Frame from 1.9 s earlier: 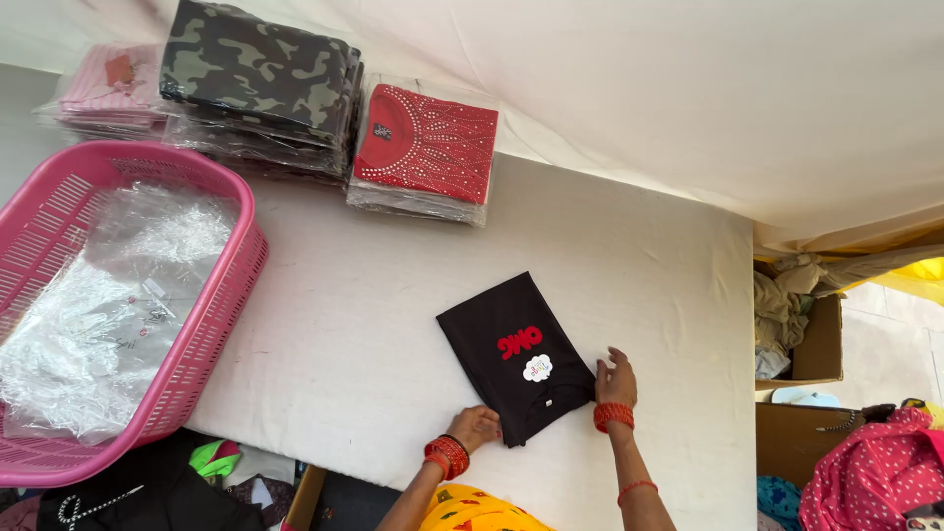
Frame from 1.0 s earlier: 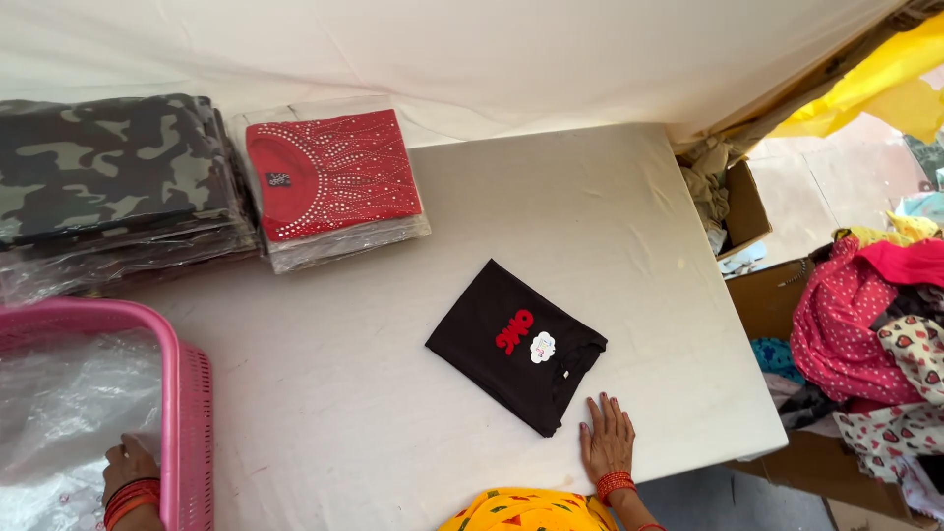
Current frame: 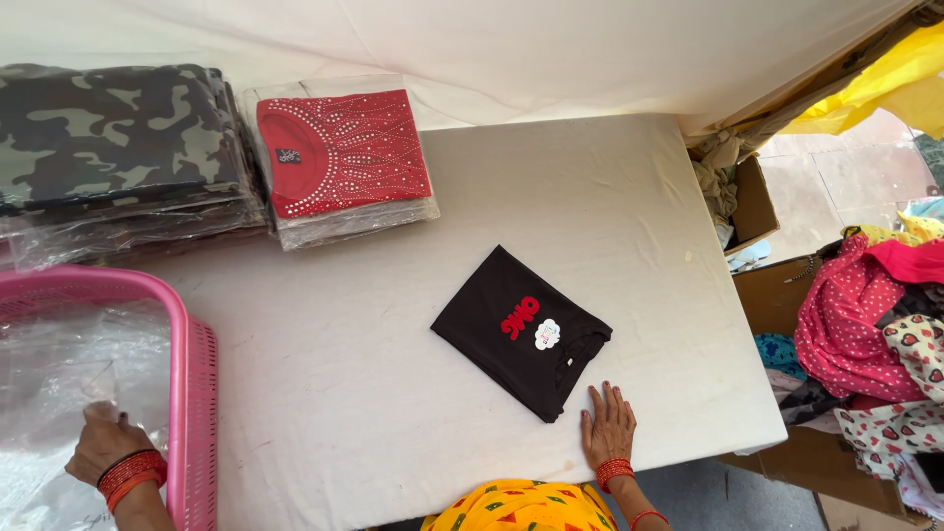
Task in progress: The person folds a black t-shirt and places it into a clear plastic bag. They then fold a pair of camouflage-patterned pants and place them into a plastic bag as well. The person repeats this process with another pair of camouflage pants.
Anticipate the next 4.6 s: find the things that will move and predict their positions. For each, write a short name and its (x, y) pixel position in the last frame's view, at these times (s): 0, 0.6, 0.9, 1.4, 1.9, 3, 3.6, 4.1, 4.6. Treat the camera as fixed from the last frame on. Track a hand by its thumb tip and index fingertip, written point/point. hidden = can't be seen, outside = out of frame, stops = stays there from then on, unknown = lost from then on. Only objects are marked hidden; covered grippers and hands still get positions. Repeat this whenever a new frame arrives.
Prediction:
clear plastic bag with black lettering: (97, 406) (213, 338) (283, 322) (79, 449) hidden hidden hidden hidden hidden
clear plastic bag with round stickers: hidden hidden hidden hidden hidden hidden (83, 464) (86, 448) (372, 316)
left hand: (129, 421)/(118, 423) (281, 364)/(291, 358) (331, 364)/(338, 360) (125, 515)/(23, 485) (186, 417)/(129, 400) (139, 469)/(121, 456) (171, 444)/(141, 436) (128, 461)/(114, 461) (420, 391)/(425, 378)
right hand: (584, 411)/(593, 385) (587, 409)/(596, 382) (588, 410)/(597, 383) (589, 411)/(597, 384) (588, 407)/(597, 384) (587, 404)/(595, 381) (587, 407)/(594, 384) (586, 408)/(595, 384) (592, 390)/(602, 367)

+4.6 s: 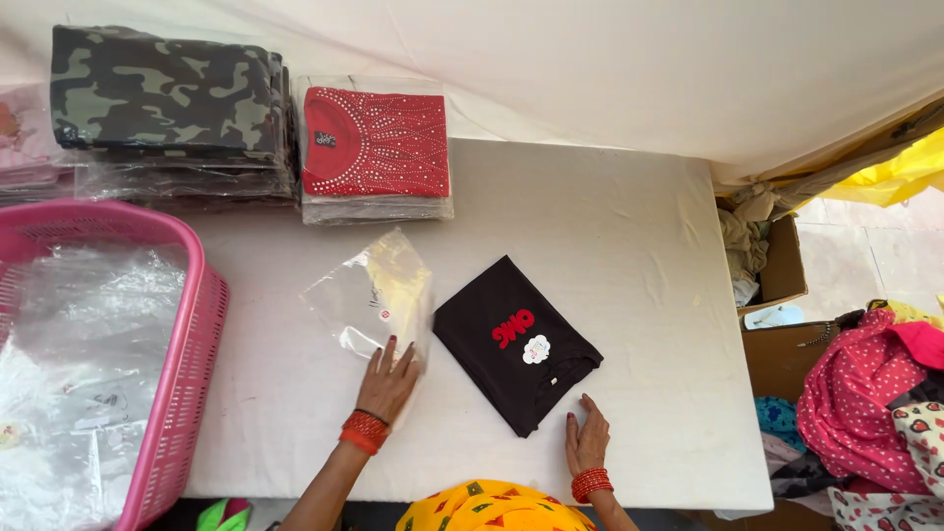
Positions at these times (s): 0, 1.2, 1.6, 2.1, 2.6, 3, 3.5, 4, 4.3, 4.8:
clear plastic bag with round stickers: (372, 299) (396, 319) (396, 319) (346, 369) (334, 379) (334, 379) (322, 382) (394, 297) (336, 312) (149, 402)
clear plastic bag with round stickers: hidden hidden hidden hidden (73, 381) (108, 362) (93, 276) (132, 198) (110, 192) (250, 317)
left hand: (402, 379)/(410, 368) (433, 404)/(439, 387) (458, 412)/(445, 383) (333, 349)/(314, 329) (181, 314)/(177, 287) (197, 304)/(188, 290) (48, 246)/(58, 242) (140, 275)/(124, 258) (135, 333)/(156, 343) (325, 420)/(331, 405)
right hand: (571, 417)/(585, 395) (586, 398)/(590, 383) (585, 397)/(589, 382) (586, 394)/(599, 385) (460, 433)/(459, 401) (448, 388)/(455, 363) (366, 433)/(347, 404) (433, 365)/(421, 337) (369, 358)/(361, 333) (193, 433)/(198, 395)

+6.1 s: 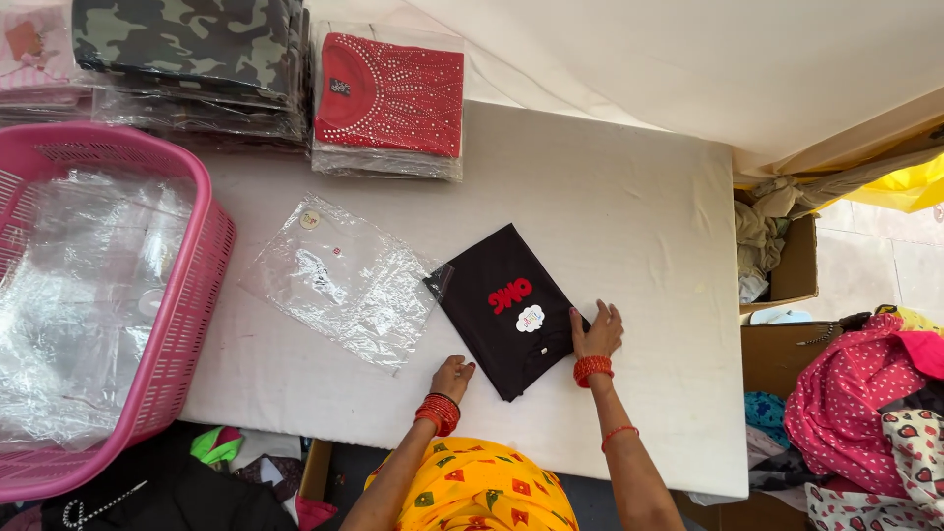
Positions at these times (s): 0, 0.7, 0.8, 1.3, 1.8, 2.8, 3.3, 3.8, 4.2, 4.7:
black t-shirt with red OMG print: (509, 308) (508, 302) (504, 300) (497, 289) (519, 307) stops
clear plastic bag with round stickers: (347, 282) (347, 282) (347, 282) (347, 282) (342, 275) (318, 249) (286, 261) (366, 281) (359, 324) (362, 324)
left hand: (472, 365)/(462, 357) (518, 356)/(498, 351) (527, 353)/(505, 342) (496, 350)/(501, 340) (410, 337)/(400, 316) (372, 290)/(362, 297) (276, 283)/(282, 285) (445, 335)/(439, 340) (420, 356)/(443, 330) (415, 354)/(414, 333)
right hand: (572, 309)/(603, 300) (552, 322)/(554, 298) (548, 324)/(537, 301) (524, 327)/(525, 315) (556, 345)/(552, 336) stops

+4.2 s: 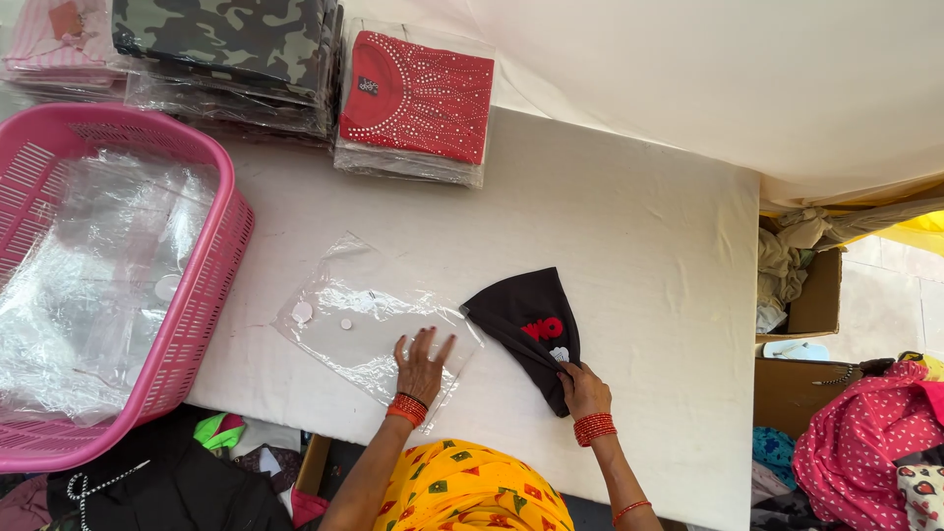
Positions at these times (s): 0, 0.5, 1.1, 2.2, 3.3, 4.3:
black t-shirt with red OMG print: (534, 329) (536, 328) (581, 337) (485, 365) (494, 347) (515, 360)
clear plastic bag with round stickers: (378, 327) (380, 327) (388, 324) (384, 309) (377, 313) (424, 314)
left hand: (435, 364)/(460, 340) (430, 362)/(429, 340) (434, 354)/(434, 350) (433, 362)/(453, 323) (441, 369)/(456, 316) (472, 383)/(498, 336)
right hand: (562, 374)/(562, 363) (567, 371)/(566, 362) (608, 358)/(603, 346) (538, 393)/(519, 385) (558, 363)/(536, 355) (560, 393)/(548, 385)

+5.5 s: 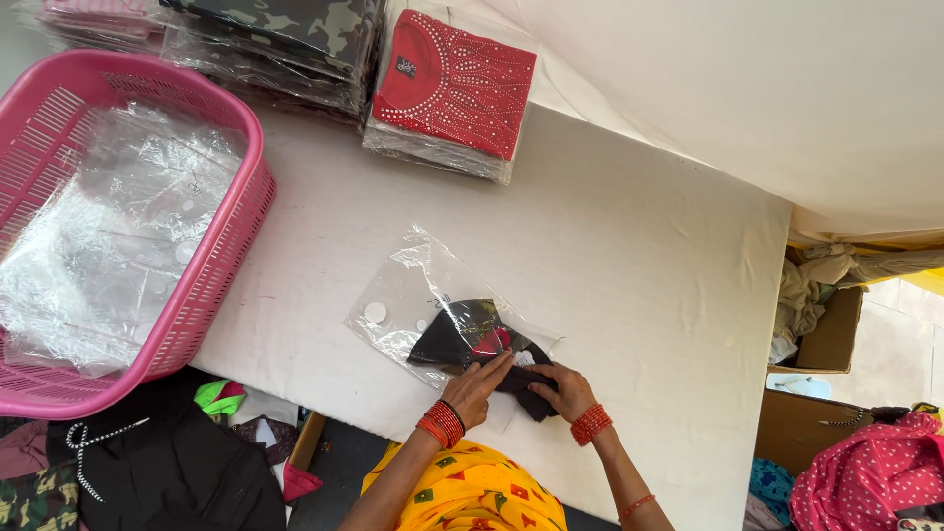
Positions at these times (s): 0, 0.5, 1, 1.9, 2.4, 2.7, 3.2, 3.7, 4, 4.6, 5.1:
black t-shirt with red OMG print: (481, 347) (435, 328) (406, 312) (453, 313) (465, 318) (466, 323) (467, 319) (464, 329) (462, 335) (461, 334) (468, 330)
clear plastic bag with round stickers: (450, 320) (442, 323) (426, 316) (464, 315) (477, 315) (476, 321) (477, 320) (474, 330) stops
left hand: (477, 398)/(510, 354) (469, 388)/(501, 342) (467, 384)/(498, 337) (503, 386)/(533, 341) (521, 397)/(543, 355) (520, 413)/(539, 370) (518, 396)/(541, 359) (523, 408)/(546, 375) (522, 415)/(542, 379) (517, 420)/(536, 386) (522, 427)/(543, 389)
right hand: (531, 385)/(526, 367) (495, 363)/(488, 352) (446, 341)/(441, 325) (526, 325)/(542, 307) (515, 371)/(521, 351) (494, 386)/(486, 361) (493, 371)/(479, 340) (475, 341)/(470, 315) (467, 295)/(477, 286) (459, 299)/(460, 286) (447, 313)/(444, 283)

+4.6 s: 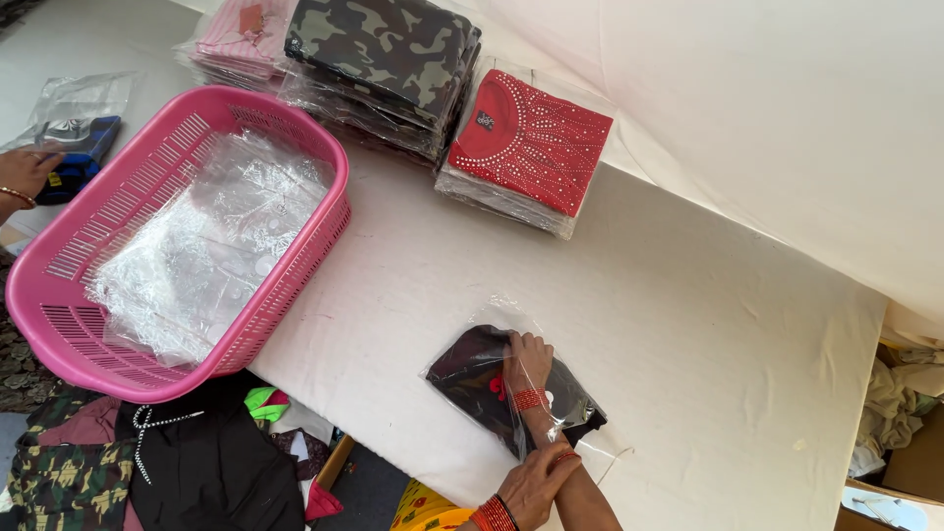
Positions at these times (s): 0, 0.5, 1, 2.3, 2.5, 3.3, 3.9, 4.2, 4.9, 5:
black t-shirt with red OMG print: (504, 383) (512, 381) (513, 378) (516, 385) (519, 385) stops
clear plastic bag with round stickers: (516, 388) (520, 389) (521, 385) (525, 398) (528, 399) stops
left hand: (548, 487)/(574, 455) (553, 496)/(581, 460) (558, 501)/(568, 448) (543, 501)/(551, 491) (519, 473)/(521, 459) (456, 392)/(459, 381) (468, 408)/(460, 380) (467, 414)/(460, 380) (463, 399)/(459, 378) (458, 400)/(452, 376)
right hand: (508, 348)/(512, 335) (494, 359)/(496, 329) (480, 363)/(477, 330) (533, 393)/(540, 355) (510, 441)/(506, 400) (501, 471)/(486, 451) (520, 466)/(510, 431) (526, 461)/(515, 420) (530, 483)/(508, 456) (529, 475)/(510, 448)

